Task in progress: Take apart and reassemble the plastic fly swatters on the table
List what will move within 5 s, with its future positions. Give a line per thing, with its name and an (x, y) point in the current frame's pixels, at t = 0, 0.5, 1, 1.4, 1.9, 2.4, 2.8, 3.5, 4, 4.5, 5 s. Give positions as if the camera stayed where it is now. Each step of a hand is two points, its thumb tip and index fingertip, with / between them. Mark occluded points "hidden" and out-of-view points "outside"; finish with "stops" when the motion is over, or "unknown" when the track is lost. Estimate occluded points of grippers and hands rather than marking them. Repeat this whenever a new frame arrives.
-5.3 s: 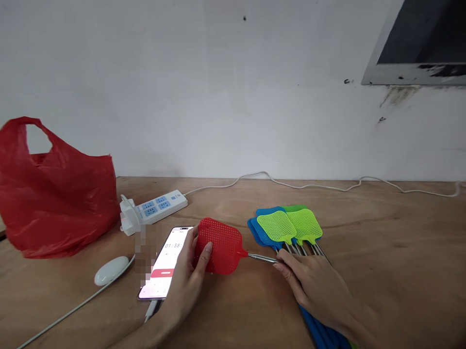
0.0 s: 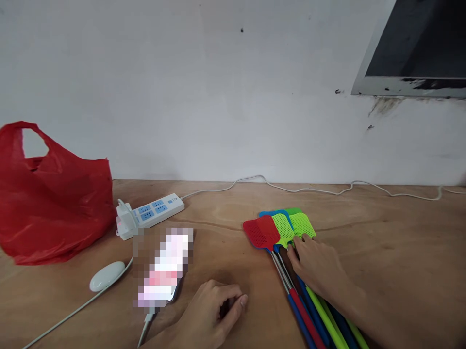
green fly swatter head: (293, 210) (293, 210) (293, 210) (293, 210) (295, 203) (298, 196) (296, 187) (272, 206) (267, 208) (270, 208) (267, 214)
green handle grip: hidden hidden hidden hidden (328, 314) (326, 297) (318, 287) (321, 305) (322, 304) (325, 303) (335, 306)
silver metal swatter rod: hidden hidden hidden hidden hidden (308, 233) (305, 231) (293, 245) (292, 248) (294, 247) (301, 255)
lime green fly swatter: (303, 228) (299, 228) (290, 233) (290, 233) (282, 229) (303, 229) stops
lime green fly swatter: (282, 229) (281, 228) (273, 230) stops
left hand: (249, 296)/(240, 323) (248, 297)/(239, 324) (246, 296)/(235, 320) (244, 292)/(242, 306) (251, 312)/(260, 273) (252, 312)/(260, 266) (257, 308)/(266, 263) (261, 319)/(270, 272) (253, 311)/(263, 262) (260, 313)/(266, 261) (242, 293)/(250, 271)
right hand: (292, 245)/(295, 250) (294, 246)/(294, 254) (302, 250)/(300, 251) (300, 254)/(296, 252) (286, 247)/(291, 249) (299, 230)/(299, 226) (297, 225)/(302, 220) (284, 235)/(289, 232) (283, 237)/(285, 233) (285, 236)/(287, 233) (287, 233)/(287, 245)

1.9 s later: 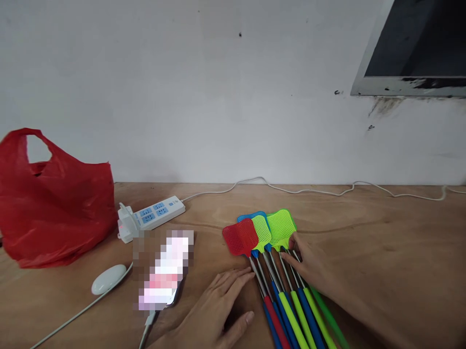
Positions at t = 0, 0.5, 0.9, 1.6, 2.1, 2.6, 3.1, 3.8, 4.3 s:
green fly swatter head: (293, 207) (297, 199) (294, 190) (271, 209) (265, 212) (268, 211) (264, 217) (292, 222) (300, 235)
green handle grip: (329, 318) (327, 301) (319, 291) (322, 309) (323, 308) (326, 307) (336, 310) (242, 286) (240, 288)
silver metal swatter rod: hidden (308, 236) (305, 234) (294, 248) (292, 251) (294, 250) (301, 258) (271, 254) (267, 266)
lime green fly swatter: (282, 232) (303, 231) stops
left hand: (251, 316)/(260, 276) (252, 316)/(260, 269) (257, 312)/(266, 265) (262, 323)/(270, 276) (253, 315)/(263, 265) (261, 317)/(266, 264) (242, 296)/(250, 274) (243, 279)/(243, 289) (249, 291)/(237, 307)
right hand: (287, 250)/(291, 252) (299, 233)/(300, 228) (297, 227)/(302, 223) (284, 238)/(289, 235) (283, 239)/(286, 235) (285, 239)/(287, 236) (287, 236)/(287, 248) (281, 246)/(278, 240) (280, 251)/(279, 254)

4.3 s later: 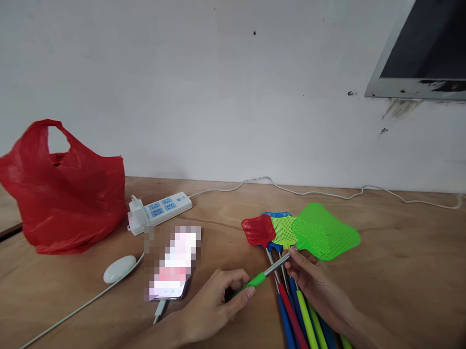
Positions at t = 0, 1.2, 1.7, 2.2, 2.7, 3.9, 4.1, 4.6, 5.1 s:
green fly swatter head: (324, 232) (318, 245) (326, 231) (334, 229) (315, 237) (321, 209) (291, 215) (268, 230) (259, 240)
green handle grip: (249, 285) hidden hidden (251, 284) (245, 287) (244, 290) (230, 280) (220, 285) (219, 278)
silver metal swatter rod: (277, 265) (269, 277) (274, 268) (280, 263) (267, 271) (318, 290) (323, 293) (327, 304) (321, 302)
left hand: (258, 288)/(245, 304) (261, 288)/(241, 315) (259, 286)/(242, 312) (257, 287)/(247, 313) (254, 285)/(241, 310) (256, 288)/(239, 307) (234, 277)/(224, 289) (225, 265)/(221, 268) (231, 266)/(229, 274)
right hand: (291, 250)/(289, 253) (285, 261)/(282, 265) (297, 246)/(297, 250) (322, 230)/(311, 236) (296, 246)/(283, 253) (309, 233)/(312, 254) (299, 239)/(303, 264) (287, 255)/(303, 283) (284, 263)/(313, 285)

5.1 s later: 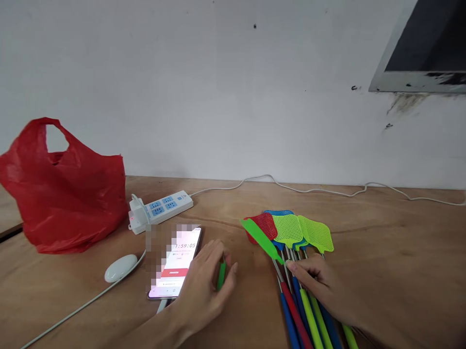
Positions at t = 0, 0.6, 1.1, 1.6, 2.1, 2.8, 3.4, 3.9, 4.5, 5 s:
green fly swatter head: (261, 238) (241, 259) (225, 251) (220, 246) (222, 245) (221, 243) stops
green handle grip: (221, 276) hidden hidden hidden hidden (199, 256) (198, 262) stops
silver metal swatter rod: (324, 300) (316, 296) (330, 302) (330, 295) (328, 292) (326, 293) (298, 291) (263, 285) (234, 292) (232, 304)
left hand: (233, 264)/(230, 273) (250, 294)/(256, 263) (231, 271)/(234, 265) (211, 265)/(227, 254) (215, 269)/(226, 251) (236, 280)/(232, 256) (242, 278)/(232, 249) (232, 270)/(235, 249) (228, 282)/(244, 271) (238, 284)/(245, 287)
right hand: (287, 262)/(316, 284) (289, 252)/(313, 274) (300, 240)/(318, 271) (298, 238)/(308, 268) (302, 235)/(308, 268) (300, 235)/(306, 268) (296, 237)/(287, 248) (290, 253)/(281, 235) (284, 265)/(280, 269) (281, 279)/(296, 291)

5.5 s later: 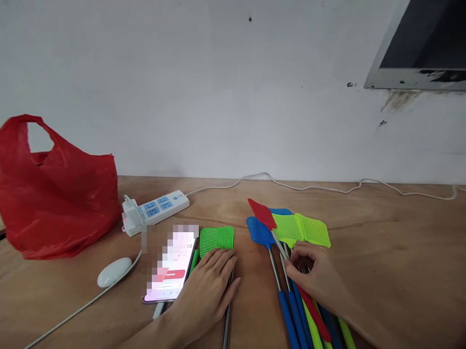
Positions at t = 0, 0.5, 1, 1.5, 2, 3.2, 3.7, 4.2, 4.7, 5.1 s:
red fly swatter: (266, 219) (274, 205) (302, 218) (314, 234) (316, 250) (314, 257) (323, 244) (325, 238) (319, 245) (313, 240)
red handle grip: (315, 315) (319, 306) (284, 309) (251, 297) (239, 300) (233, 313) (227, 306) (222, 299) (240, 293) (258, 288)
left hand: (237, 278)/(242, 261) (240, 281)/(245, 268) (242, 283)/(252, 277) (251, 300)/(254, 298) (251, 293)/(247, 301) (264, 302)/(246, 321) (249, 302)/(235, 329) (235, 296)/(232, 312) (254, 290)/(250, 302) (262, 289)/(256, 312)
right hand: (285, 261)/(297, 275) (292, 251)/(286, 245) (296, 241)/(290, 244) (298, 243)/(287, 248) (287, 258)/(281, 261) (284, 270)/(278, 271) (299, 251)/(295, 255) (312, 237)/(301, 246) (302, 246)/(286, 258) (287, 254)/(277, 261)

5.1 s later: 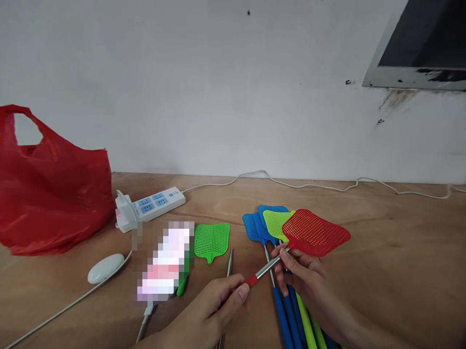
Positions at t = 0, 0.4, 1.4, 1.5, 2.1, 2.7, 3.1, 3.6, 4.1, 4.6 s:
red fly swatter: (307, 236) (336, 213) (282, 217) (284, 216) (285, 218) stops
red handle grip: (249, 283) (231, 299) (193, 257) (194, 257) (194, 256) (194, 255) (194, 255) hidden hidden hidden
left hand: (255, 284)/(248, 307) (240, 284)/(228, 315) (227, 276)/(226, 287) (227, 277)/(226, 287) (228, 271)/(226, 260) (227, 273)/(225, 271) (228, 269)/(225, 276) (206, 256)/(212, 250) (210, 257)/(207, 255) (216, 258)/(217, 251)
right hand: (280, 249)/(271, 256) (310, 218)/(309, 229) (289, 237)/(287, 261) (289, 236)/(287, 260) (291, 238)/(287, 263) stops

